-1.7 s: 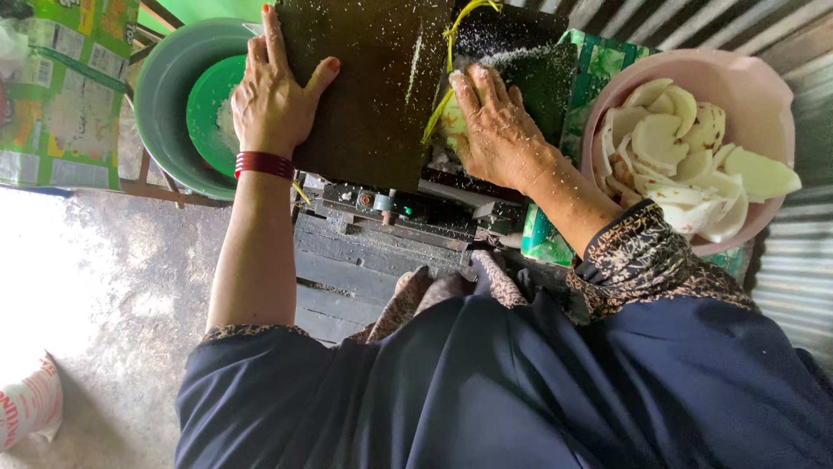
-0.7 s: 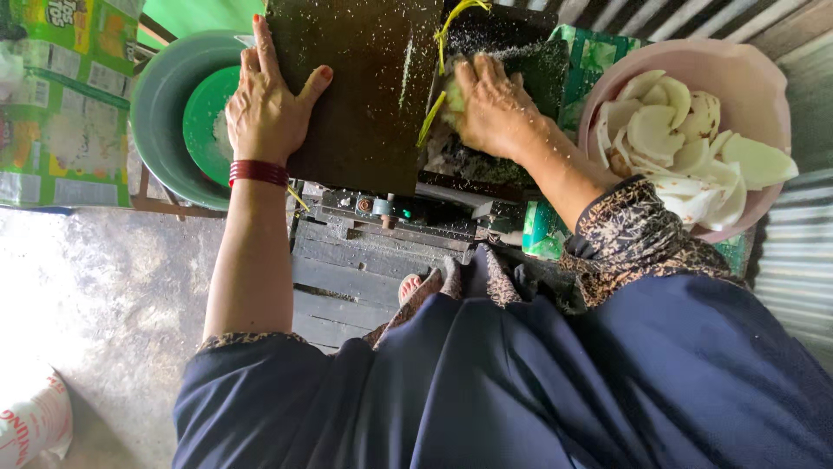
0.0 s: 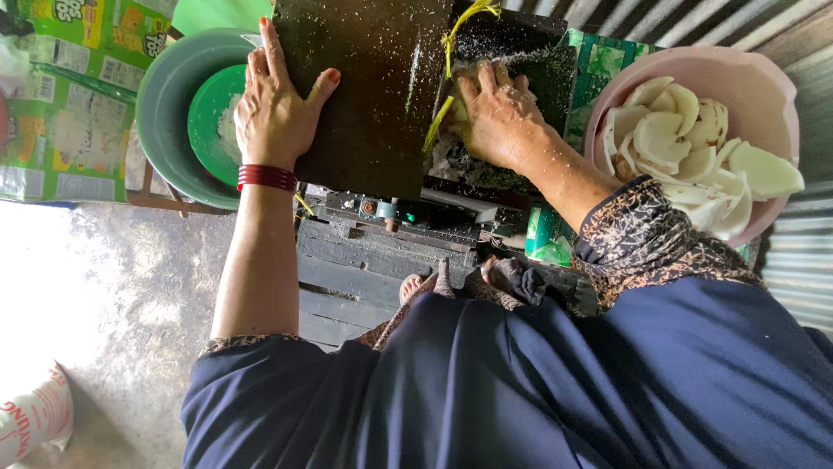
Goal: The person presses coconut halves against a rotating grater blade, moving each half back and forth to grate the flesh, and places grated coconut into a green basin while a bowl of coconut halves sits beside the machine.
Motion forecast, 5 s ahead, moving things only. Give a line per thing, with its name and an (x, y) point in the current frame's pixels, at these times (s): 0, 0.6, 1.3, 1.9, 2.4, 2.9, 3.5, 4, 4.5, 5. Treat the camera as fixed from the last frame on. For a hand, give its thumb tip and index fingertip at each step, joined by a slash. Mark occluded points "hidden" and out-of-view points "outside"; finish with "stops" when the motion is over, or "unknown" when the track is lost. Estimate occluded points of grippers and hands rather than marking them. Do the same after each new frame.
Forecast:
white coconut piece: (463, 109) (468, 109) (463, 118) (461, 123) (468, 127) (466, 129) (471, 136) (465, 127) stops
left hand: (337, 73)/(253, 13) (337, 75)/(256, 18) (339, 74)/(257, 17) (339, 78)/(257, 18) (339, 75)/(256, 16) (338, 78)/(256, 20) (340, 70)/(257, 10) (342, 72)/(255, 13) (341, 73)/(257, 12) (340, 76)/(262, 40)
right hand: (462, 126)/(467, 72) (467, 138)/(465, 80) (459, 140)/(466, 81) (462, 135)/(468, 92) (477, 160)/(476, 96) (479, 146)/(473, 106) (478, 164)/(490, 131) (482, 138)/(489, 133) (465, 150)/(473, 139) (485, 148)/(488, 138)

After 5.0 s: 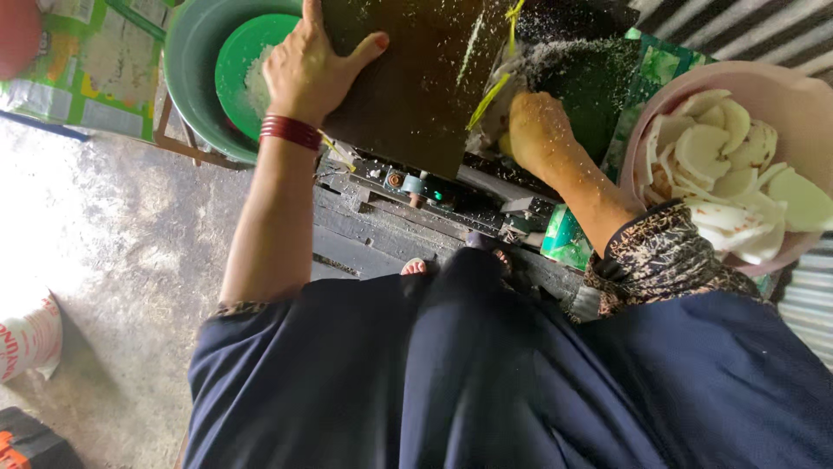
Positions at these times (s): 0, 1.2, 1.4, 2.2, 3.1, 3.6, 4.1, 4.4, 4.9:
white coconut half: (703, 152) (703, 152) (703, 152) (703, 152) (703, 152) (703, 152) (703, 152) (703, 152) (685, 158)
left hand: (387, 38)/outside (379, 46)/outside (379, 50)/outside (379, 46)/outside (381, 47)/outside (380, 46)/outside (383, 47)/outside (376, 49)/(310, 1) (358, 51)/(290, 6)
right hand: (518, 138)/(523, 128) (546, 130)/(545, 130) (537, 127)/(534, 127) (516, 132)/(521, 123) (489, 135)/(505, 119) (517, 126)/(515, 129) (508, 129)/(509, 129) (499, 122)/(499, 123) (651, 118)/(701, 96)

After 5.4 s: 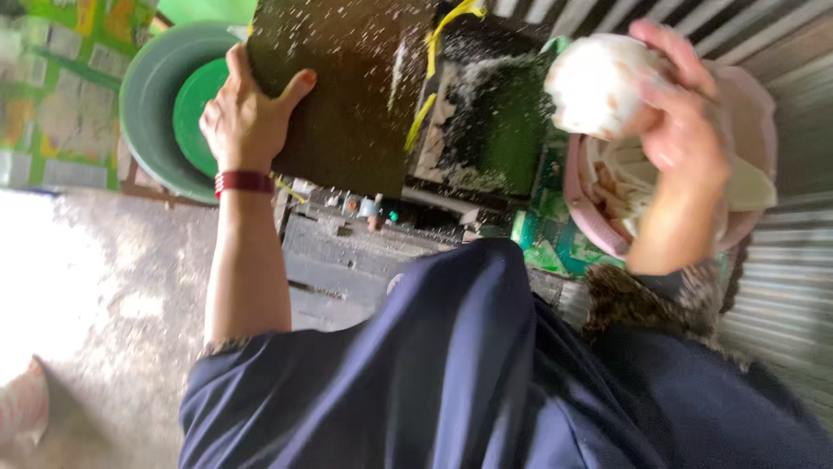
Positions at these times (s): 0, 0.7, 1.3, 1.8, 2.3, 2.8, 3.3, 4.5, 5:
white coconut half: (604, 87) (464, 102) (457, 106) (455, 110) (452, 115) (451, 117) (453, 121) stops
left hand: (313, 77)/(239, 46) (320, 79)/(243, 46) (321, 81)/(247, 51) (322, 80)/(246, 49) (320, 79)/(242, 46) (321, 81)/(247, 52) (323, 81)/(253, 60) stops
right hand: (653, 76)/(656, 44) (524, 126)/(523, 129) (495, 131)/(498, 136) (470, 120)/(472, 117) (482, 126)/(495, 133) (445, 134)/(447, 95) (458, 144)/(462, 117) (488, 129)/(472, 103) (478, 139)/(477, 121)

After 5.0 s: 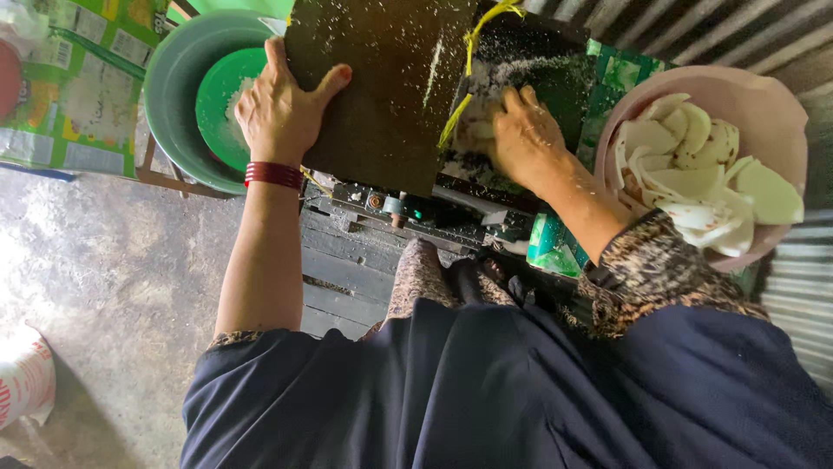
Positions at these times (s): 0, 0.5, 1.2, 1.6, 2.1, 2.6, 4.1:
right hand: (502, 140)/(500, 122) (492, 142)/(491, 127) (467, 153)/(473, 124) (489, 136)/(498, 128) (465, 132)/(491, 132) (472, 139)/(481, 134) (471, 138)/(467, 136)

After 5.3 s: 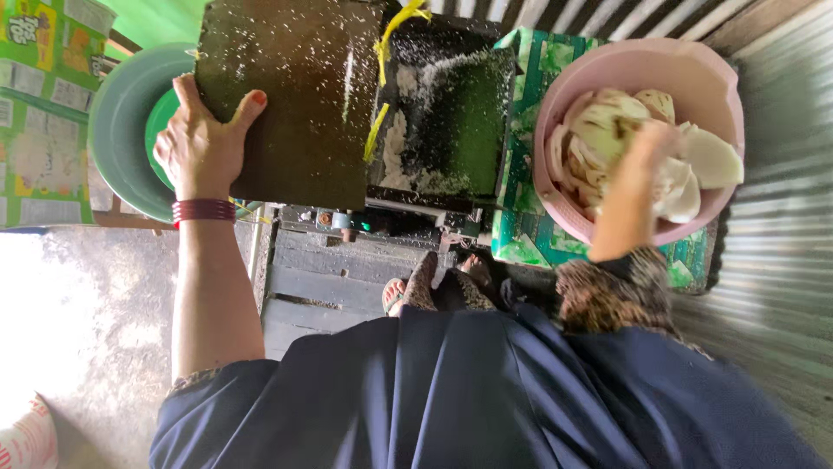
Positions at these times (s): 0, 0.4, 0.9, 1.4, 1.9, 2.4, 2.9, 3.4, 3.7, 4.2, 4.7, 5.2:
brown-flecked coconut half: (612, 128) (473, 115) (431, 103) (428, 103) (425, 117) (423, 123) stops
left hand: (264, 97)/(193, 83) (274, 92)/(197, 78) (280, 92)/(204, 82) (283, 93)/(211, 87) (281, 90)/(210, 83) (280, 93)/(205, 79) (281, 95)/(207, 85) (281, 92)/(210, 89) (283, 95)/(208, 80) (279, 91)/(204, 78) (282, 91)/(210, 79) (282, 89)/(210, 82)
right hand: (637, 102)/(641, 83) (501, 88)/(484, 60) (440, 121)/(444, 59) (421, 114)/(436, 70) (436, 119)/(427, 74) (424, 147)/(421, 80) (409, 150)/(417, 87) (440, 135)/(459, 124) (446, 141)/(451, 126) (426, 163)/(446, 121) (423, 156)/(438, 113) (434, 121)/(438, 83)

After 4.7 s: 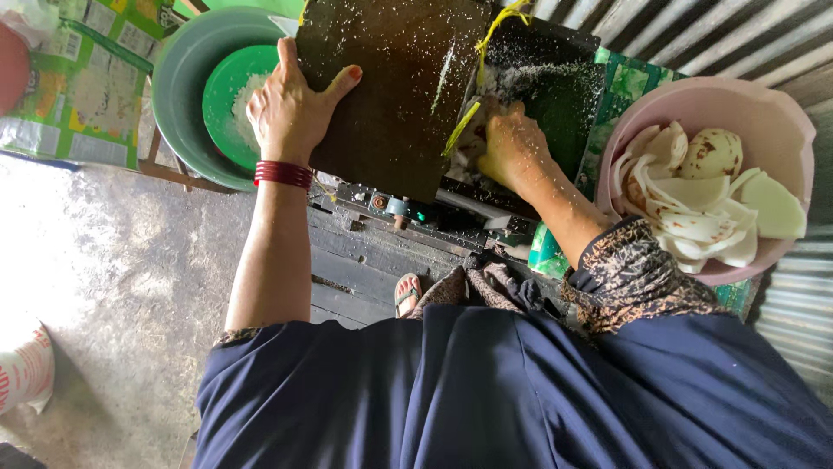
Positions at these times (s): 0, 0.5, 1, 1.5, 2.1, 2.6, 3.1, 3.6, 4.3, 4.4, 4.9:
right hand: (478, 158)/(500, 118) (496, 126)/(506, 88) (502, 153)/(512, 94) (491, 165)/(491, 106) (479, 159)/(492, 114) (520, 131)/(517, 132) (493, 146)/(504, 141) (495, 158)/(500, 143) (486, 156)/(483, 134) (478, 159)/(476, 123) (502, 150)/(500, 143)

